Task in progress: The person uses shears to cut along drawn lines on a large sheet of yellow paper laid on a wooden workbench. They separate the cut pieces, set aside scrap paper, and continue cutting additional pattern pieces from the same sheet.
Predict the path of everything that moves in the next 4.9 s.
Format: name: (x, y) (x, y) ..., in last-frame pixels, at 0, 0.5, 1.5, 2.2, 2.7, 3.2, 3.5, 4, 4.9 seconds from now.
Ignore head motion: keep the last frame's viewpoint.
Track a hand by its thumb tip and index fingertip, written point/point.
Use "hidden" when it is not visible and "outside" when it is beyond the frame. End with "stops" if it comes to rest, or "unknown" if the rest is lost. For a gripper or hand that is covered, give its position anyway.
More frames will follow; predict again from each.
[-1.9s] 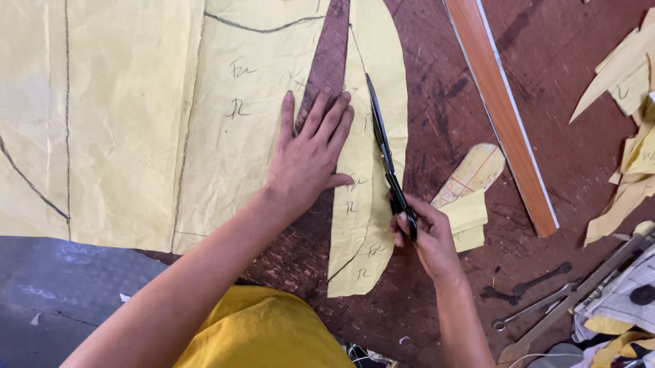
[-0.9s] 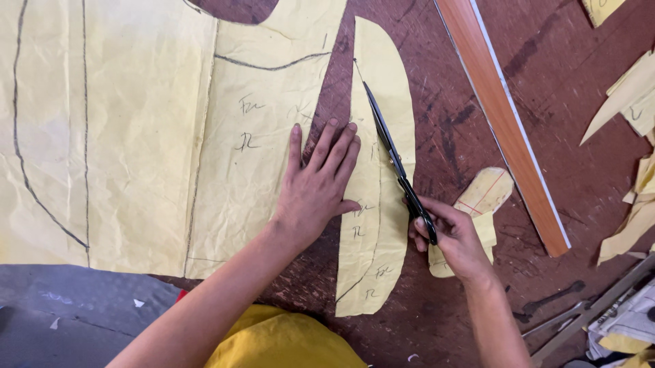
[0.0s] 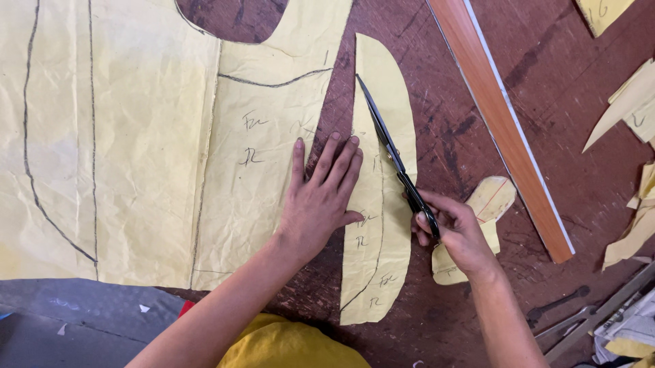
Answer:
black tailor's shears: (401, 172) (410, 170) outside (539, 355) outside stops
pointed leaf-shaped yellow paper piece: (366, 197) (366, 197) (366, 197) (366, 197) (366, 197) (366, 197) (382, 203) (402, 267) (446, 249)
rounded pocket-shaped yellow paper piece: (467, 251) (467, 251) (467, 251) (467, 251) (469, 251) (493, 230) (491, 227) (521, 244) (521, 244)
left hand: (361, 222)/(357, 151) (361, 224)/(357, 152) (371, 253)/(384, 182) (389, 254)/(384, 195) (398, 244)/(390, 193) (402, 241)/(400, 189) (407, 230)/(403, 208) (432, 244)/(435, 233) (438, 261)/(432, 216)
right hand: (417, 218)/(410, 196) (417, 213)/(411, 193) outside/(449, 353) (466, 329)/(482, 318) (478, 230)/(495, 216) (480, 205)/(523, 168) (484, 199)/(524, 171) (460, 204)/(470, 180) (449, 242)/(440, 218)

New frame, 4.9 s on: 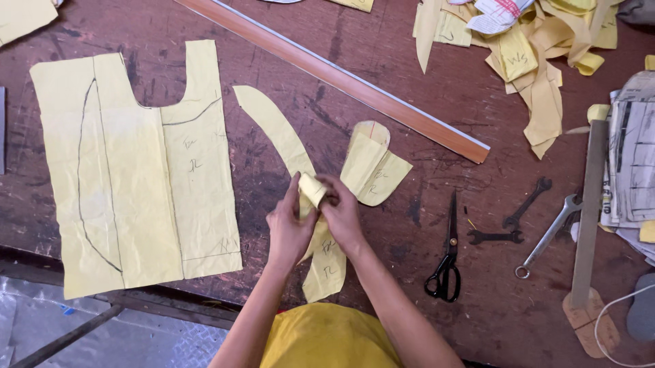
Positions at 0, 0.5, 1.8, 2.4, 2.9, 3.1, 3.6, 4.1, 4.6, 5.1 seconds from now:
long curved yellow paper strip: (297, 162) (297, 162) (297, 162) (297, 162) (297, 162) (310, 174) (327, 150) (310, 161) (264, 170) (312, 175)
pointed leaf-shaped yellow paper piece: (314, 196) (318, 215) (329, 207) (329, 207) (329, 207) (322, 211) (341, 170) (319, 192) (261, 177) (315, 169)
rounded pocket-shaped yellow paper piece: (376, 172) (376, 172) (363, 195) (454, 232) (374, 214) (351, 216) (338, 224) (330, 206) (284, 204) (322, 212)
left hand: (317, 210)/(294, 174) (320, 217)/(294, 168) (303, 186)/(290, 159) (354, 179)/(336, 146) (316, 197)/(304, 181) (309, 170)/(285, 164) (342, 168)/(326, 154) (315, 179)/(314, 169) (269, 181)/(252, 150) (306, 186)/(287, 146)
right hand: (320, 192)/(315, 179) (321, 219)/(336, 176) (375, 186)/(384, 180) (469, 237)/(470, 228) (386, 207)/(388, 190) (362, 202)/(357, 186) (346, 198)/(344, 191) (321, 169)/(317, 153) (364, 215)/(364, 202) (357, 202)/(351, 193)

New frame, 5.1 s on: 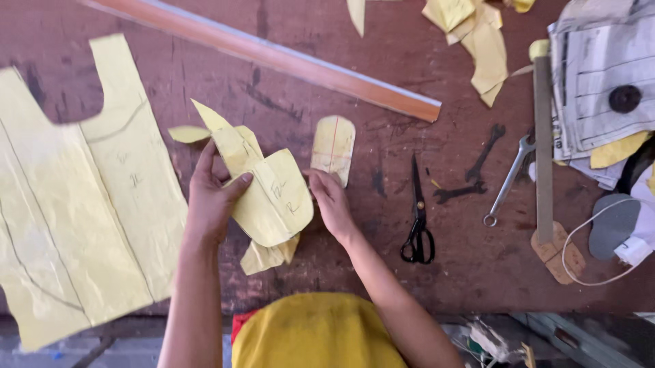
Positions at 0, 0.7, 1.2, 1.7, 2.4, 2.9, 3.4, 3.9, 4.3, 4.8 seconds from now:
large yellow paper pattern sheet: (77, 199) (77, 199) (77, 199) (77, 199) (77, 199) (77, 199) (77, 199) (77, 199) (77, 199) outside
long curved yellow paper strip: (251, 164) (319, 77) (309, 64) (383, 38) outside outside outside outside stops
pointed leaf-shaped yellow paper piece: (237, 153) (321, 70) (317, 68) (434, 96) outside outside outside outside stops
rounded pocket-shaped yellow paper piece: (273, 199) (340, 131) (336, 150) (407, 55) outside outside outside outside stops
left hand: (251, 177)/(223, 140) (320, 103)/(273, 19) (295, 21)/outside (255, 68)/(227, 40) (254, 81)/(234, 56) (253, 77)/(233, 54) (252, 91)/(230, 69) (254, 74)/(234, 54) (169, 145)/(142, 121) (108, 178)/(40, 186)
right hand: (313, 183)/(306, 175) (357, 135)/(336, 115) (341, 157)/(336, 144) (408, 60)/(410, 48) outside outside outside outside (360, 172)/(368, 153) (376, 200)/(385, 185)

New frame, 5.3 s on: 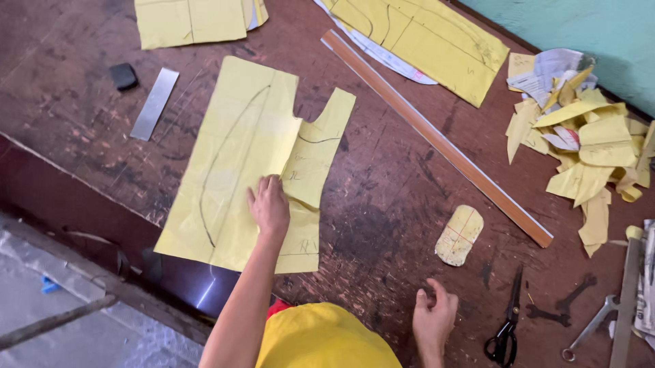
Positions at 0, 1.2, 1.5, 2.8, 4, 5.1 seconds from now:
large yellow paper pattern sheet: (254, 172) (257, 170) (262, 170) (270, 196) (327, 195) (321, 206)
left hand: (280, 183)/(278, 175) (240, 129)/(260, 118) (296, 157)/(293, 124) (281, 167)/(282, 148) (312, 238)/(321, 228) (295, 225)/(285, 200)
right hand: (421, 294)/(431, 283) (403, 244)/(410, 232) (388, 233)/(392, 223) (378, 185)/(392, 173) (398, 241)/(414, 230) (373, 264)/(377, 249)

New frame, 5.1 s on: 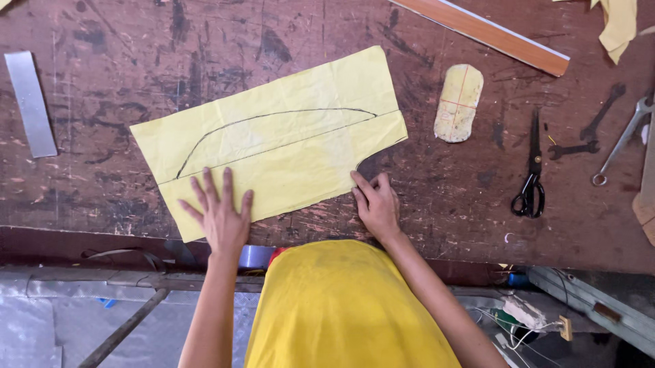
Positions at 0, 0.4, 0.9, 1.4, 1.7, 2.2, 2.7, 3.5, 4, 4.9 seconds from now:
black tailor's shears: (534, 167) (534, 167) (534, 167) (534, 167) (534, 167) (553, 163) (578, 143) (484, 80) (485, 80) (480, 78)
large yellow paper pattern sheet: (274, 143) (281, 145) (290, 141) (284, 152) (277, 154) (277, 154) (284, 142) (291, 144) (319, 134) (319, 134)
left hand: (251, 190)/(226, 166) (208, 202)/(181, 185) (187, 210)/(153, 199) (291, 194)/(276, 169) (291, 196)/(274, 171) (293, 224)/(265, 215) (367, 178)/(349, 165) (402, 147)/(393, 129) (405, 144)/(399, 125) (409, 145)/(402, 125)
right hand: (354, 191)/(352, 174) (355, 192)/(352, 174) (354, 190)/(353, 173) (355, 195)/(355, 175) (447, 185)/(456, 172) (530, 201)/(550, 196) (572, 173)/(558, 172) (538, 67)/(510, 76) (546, 66)/(515, 71) (542, 60)/(511, 64)

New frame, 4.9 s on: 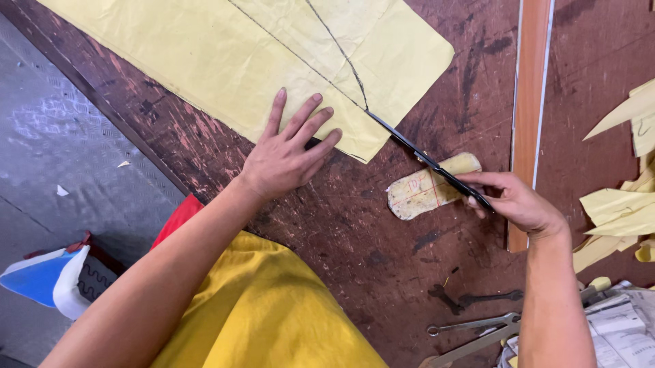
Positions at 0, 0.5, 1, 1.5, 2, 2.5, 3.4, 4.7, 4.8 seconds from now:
black tailor's shears: (432, 165) (425, 159) (410, 149) (398, 136) (391, 136) (377, 130) (371, 133) (343, 112) (351, 116)
large yellow paper pattern sheet: (256, 41) (256, 41) (256, 41) (256, 41) (256, 41) (256, 41) (228, 30) (213, 28) (217, 27)
left hand: (325, 157)/(339, 131) (326, 160)/(339, 131) (323, 162)/(337, 135) (322, 162)/(334, 142) (291, 124)/(281, 99) (286, 126)/(276, 100) (274, 122)/(273, 100) (271, 132)/(272, 105) (272, 133)/(273, 106)
right hand: (474, 199)/(455, 178) (468, 195)/(451, 177) (452, 189)/(437, 171) (437, 181)/(424, 160) (432, 182)/(419, 164) (418, 175)/(407, 155) (410, 179)/(399, 158) (383, 158)/(373, 138) (386, 158)/(380, 138)

